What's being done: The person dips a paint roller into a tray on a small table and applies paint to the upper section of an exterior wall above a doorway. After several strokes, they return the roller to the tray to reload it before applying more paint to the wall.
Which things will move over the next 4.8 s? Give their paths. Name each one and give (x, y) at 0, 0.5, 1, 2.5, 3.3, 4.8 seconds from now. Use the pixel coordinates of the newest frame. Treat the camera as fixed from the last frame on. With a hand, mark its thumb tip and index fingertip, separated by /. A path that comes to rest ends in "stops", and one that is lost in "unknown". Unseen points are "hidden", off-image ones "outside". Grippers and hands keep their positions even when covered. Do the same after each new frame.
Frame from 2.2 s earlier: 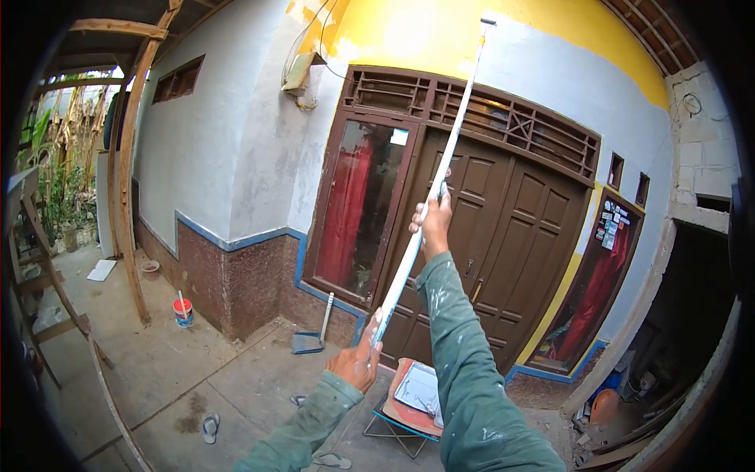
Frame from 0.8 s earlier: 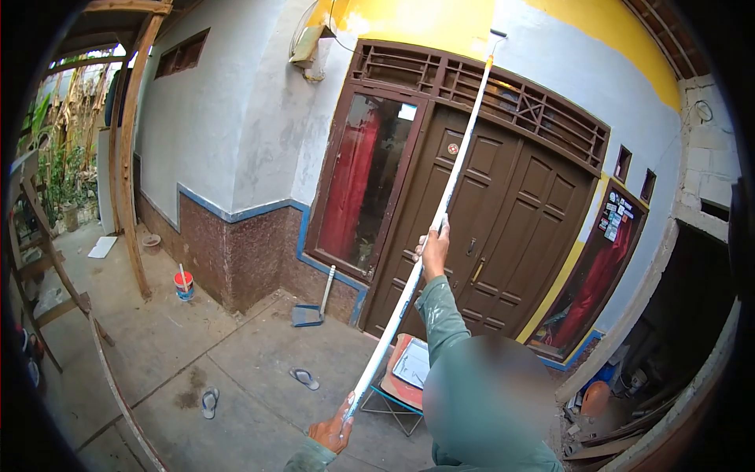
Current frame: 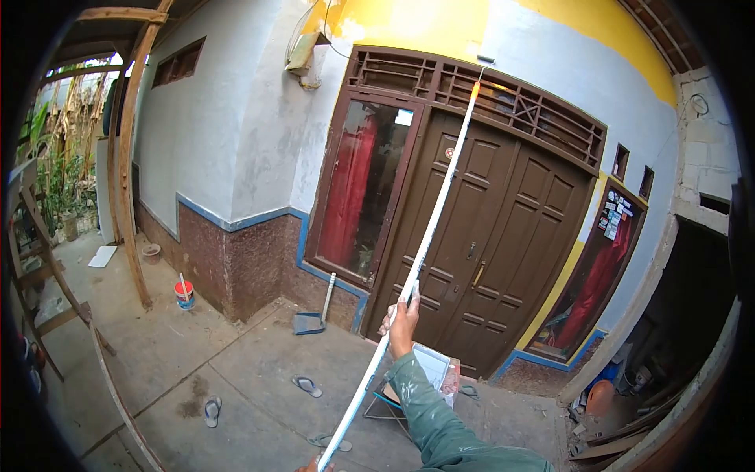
paint roller on long white extension pole: (422, 254) hidden hidden (469, 174) (446, 238) (477, 219)

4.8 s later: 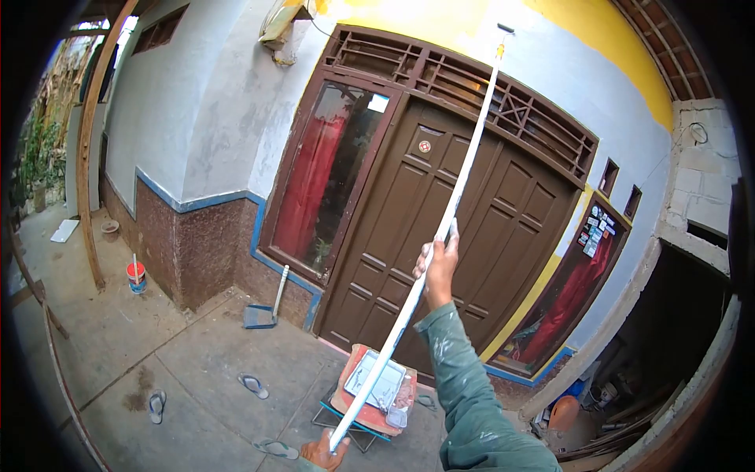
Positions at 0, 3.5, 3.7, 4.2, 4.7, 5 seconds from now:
paint roller on long white extension pole: (447, 222) outside outside hidden hidden hidden

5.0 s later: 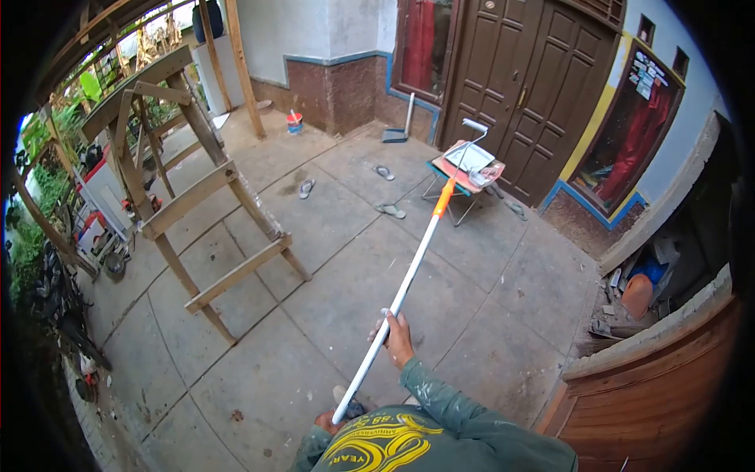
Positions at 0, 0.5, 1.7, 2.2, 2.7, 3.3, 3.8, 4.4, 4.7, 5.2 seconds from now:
paint roller on long white extension pole: (399, 300) (370, 282) (399, 157) (395, 139) (413, 127) stops
left hand: (348, 425)/(345, 416) (315, 392)/(308, 385) (302, 205)/(300, 210) (306, 155)/(304, 158) (337, 130)/(334, 126) (342, 130)/(338, 129) (335, 126)/(331, 129) (336, 126)/(331, 127) (316, 124)/(314, 127) (337, 122)/(333, 121)
right hand: (388, 313)/(384, 314) (359, 287)/(357, 291) (410, 159)/(402, 161) (405, 146)/(399, 150) (423, 138)/(416, 140) (423, 142)/(418, 145) (421, 140)/(416, 143) (422, 137)/(418, 140) (414, 136)/(409, 139) (420, 141)/(414, 144)

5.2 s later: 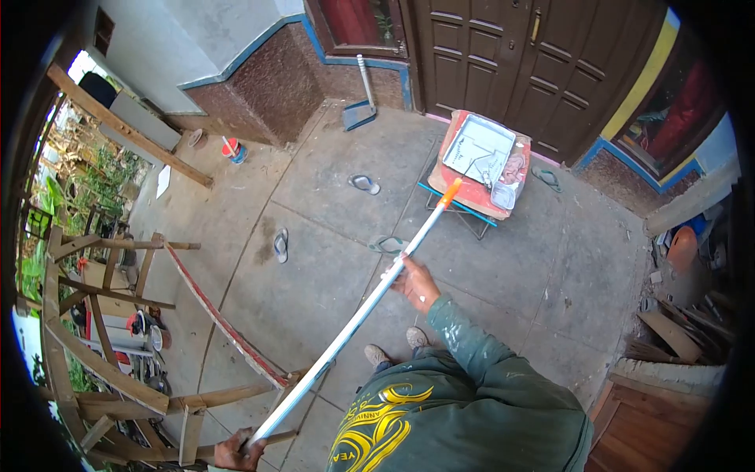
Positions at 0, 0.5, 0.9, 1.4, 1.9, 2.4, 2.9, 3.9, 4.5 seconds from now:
paint roller on long white extension pole: (389, 277) (396, 261) (371, 297) (381, 281) (384, 264) (376, 287) (369, 303) (400, 273) (388, 283)
left hand: (257, 441)/(249, 428) (262, 431)/(255, 424) (238, 463)/(237, 455) (251, 444)/(246, 435) (261, 434)/(254, 430) (244, 451)/(241, 442) (238, 456)/(239, 450) (280, 439)/(270, 432) (259, 457)/(252, 447)
right hand: (404, 253)/(396, 262) (409, 239)/(400, 248) (381, 280)/(375, 287) (398, 257)/(390, 265) (399, 240)/(392, 248) (390, 266)/(382, 274) (383, 279)/(376, 288) (416, 247)/(405, 255) (402, 259)/(394, 266)

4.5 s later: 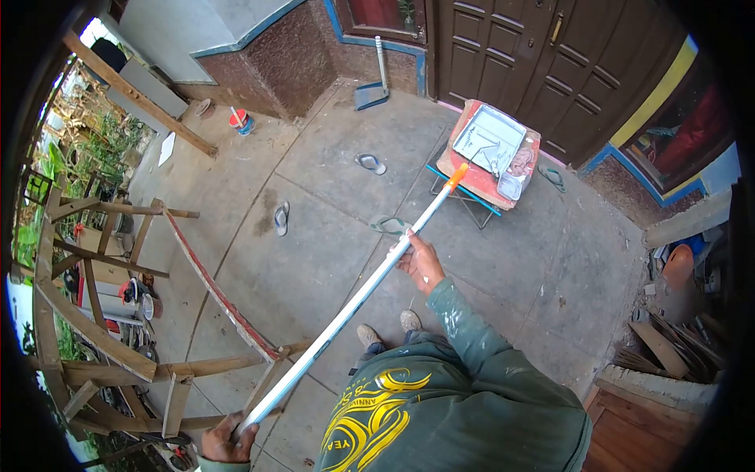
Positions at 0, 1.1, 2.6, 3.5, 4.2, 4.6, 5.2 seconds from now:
paint roller on long white extension pole: (399, 250) (386, 268) (384, 258) (388, 256) (384, 190) (379, 120) outside
left hand: (249, 428)/(242, 417) (238, 442)/(235, 434) (256, 418)/(253, 419) (264, 413)/(256, 410) unknown
right hand: (411, 232)/(402, 238) (396, 250)/(388, 257) (396, 239)/(389, 249) (400, 236)/(392, 246) unknown

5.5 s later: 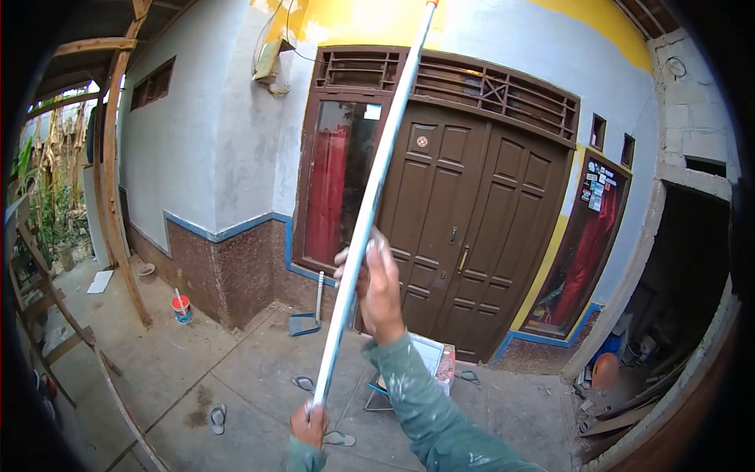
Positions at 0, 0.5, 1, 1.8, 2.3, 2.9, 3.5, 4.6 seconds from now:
paint roller on long white extension pole: (372, 198) (388, 156) (396, 142) (376, 146) (373, 142) (378, 143) (366, 150) (345, 156)
left hand: (318, 406)/(323, 413) (374, 206)/(381, 218) (398, 146)/(401, 153) (373, 170)/(384, 171) (374, 166)/(383, 168) (381, 167)/(387, 169) (359, 203)/(359, 186) (335, 217)/(337, 196)
right hand: (376, 252)/(364, 235) (330, 403)/(333, 394) (335, 374)/(339, 370) (332, 309)/(353, 301) (331, 298)/(352, 287) (338, 294)/(356, 287) (329, 286)/(347, 277) (299, 302)/(321, 290)

